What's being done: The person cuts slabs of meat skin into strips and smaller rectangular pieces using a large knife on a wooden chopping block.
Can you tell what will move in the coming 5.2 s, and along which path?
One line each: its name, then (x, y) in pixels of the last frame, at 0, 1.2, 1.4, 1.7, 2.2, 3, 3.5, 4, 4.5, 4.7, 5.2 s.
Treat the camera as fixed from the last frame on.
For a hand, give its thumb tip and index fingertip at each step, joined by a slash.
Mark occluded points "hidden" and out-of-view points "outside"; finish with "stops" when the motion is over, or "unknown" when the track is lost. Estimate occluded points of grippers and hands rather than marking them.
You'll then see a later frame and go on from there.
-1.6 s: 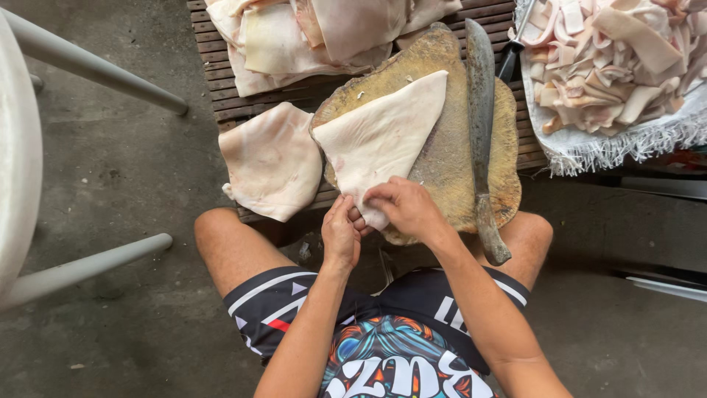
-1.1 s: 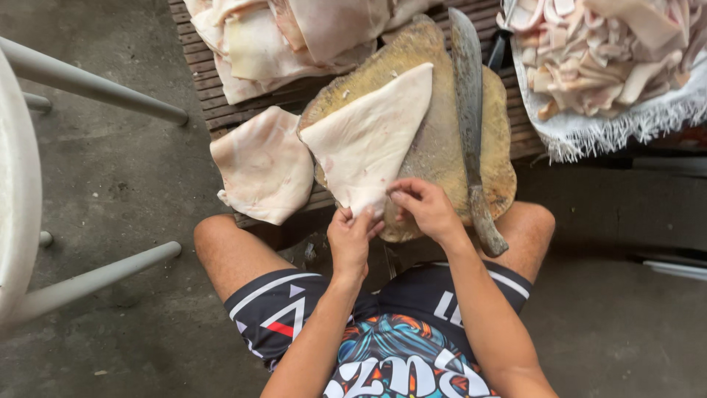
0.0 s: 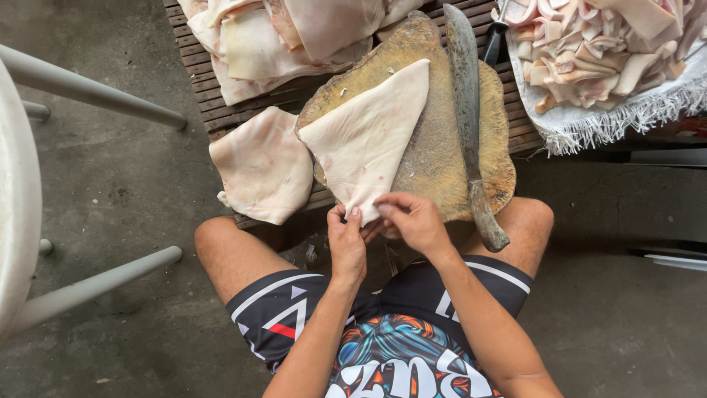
small razor blade: (377, 206) (398, 204) (374, 213) (367, 226) (365, 227) (373, 214) (404, 194) (392, 180) (379, 197) (382, 185) (385, 183)
left hand: (355, 208)/(353, 207) (357, 210)/(354, 208) (357, 211)/(354, 208) (358, 209)/(356, 208) (355, 213)/(355, 209) (361, 223)/(358, 214) (350, 212)/(341, 209) (353, 199)/(354, 204) (364, 205)/(346, 201) (360, 211)/(344, 206) (358, 220)/(345, 215)
right hand: (383, 207)/(377, 202) (406, 202)/(400, 195) (382, 213)/(376, 206) (381, 221)/(374, 213) (380, 226)/(375, 218) (383, 212)/(375, 204) (411, 196)/(405, 187) (393, 184)/(388, 178) (388, 194)/(381, 190) stops

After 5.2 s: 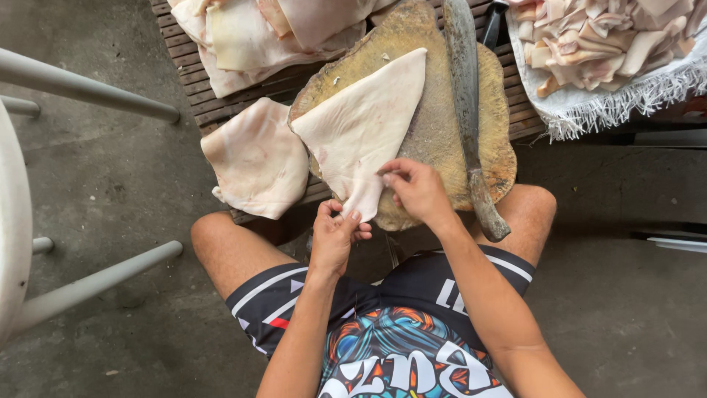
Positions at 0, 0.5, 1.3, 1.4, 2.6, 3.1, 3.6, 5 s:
triangular pale pork skin slab: (359, 124) (364, 122) (358, 122) (358, 125) (285, 166) (259, 177) stops
fan-shaped pinkish pork skin slab: (325, 18) (325, 18) (325, 18) (325, 18) (325, 18) outside outside (373, 160)
small razor blade: (382, 177) (383, 189) (382, 200) (393, 187) hidden hidden hidden (382, 218)
left hand: (356, 215)/(343, 210) (354, 218)/(345, 211) (350, 232)/(343, 211) (349, 232)/(342, 213) (246, 176)/(238, 163) (327, 40)/(299, 50) (321, 10)/outside (363, 227)/(370, 222)
right hand: (382, 191)/(374, 186) (382, 192)/(376, 188) (385, 203)/(379, 196) (393, 193)/(388, 186) (428, 183)/(422, 177) (441, 201)/(439, 193) (445, 202)/(443, 194) (388, 221)/(382, 213)

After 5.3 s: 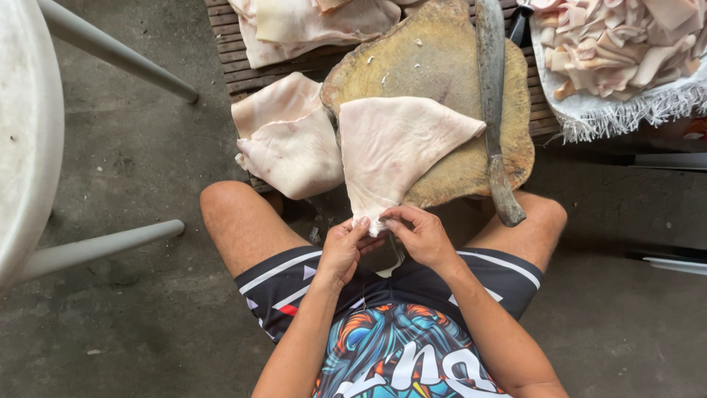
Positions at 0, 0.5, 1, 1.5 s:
left hand: (365, 219)/(376, 220) (364, 220)/(375, 220) (365, 219)/(373, 209) (352, 214)/(368, 218)
right hand: (391, 223)/(386, 217) (390, 222)/(385, 214) (392, 210)/(386, 203) (371, 217)/(363, 213)

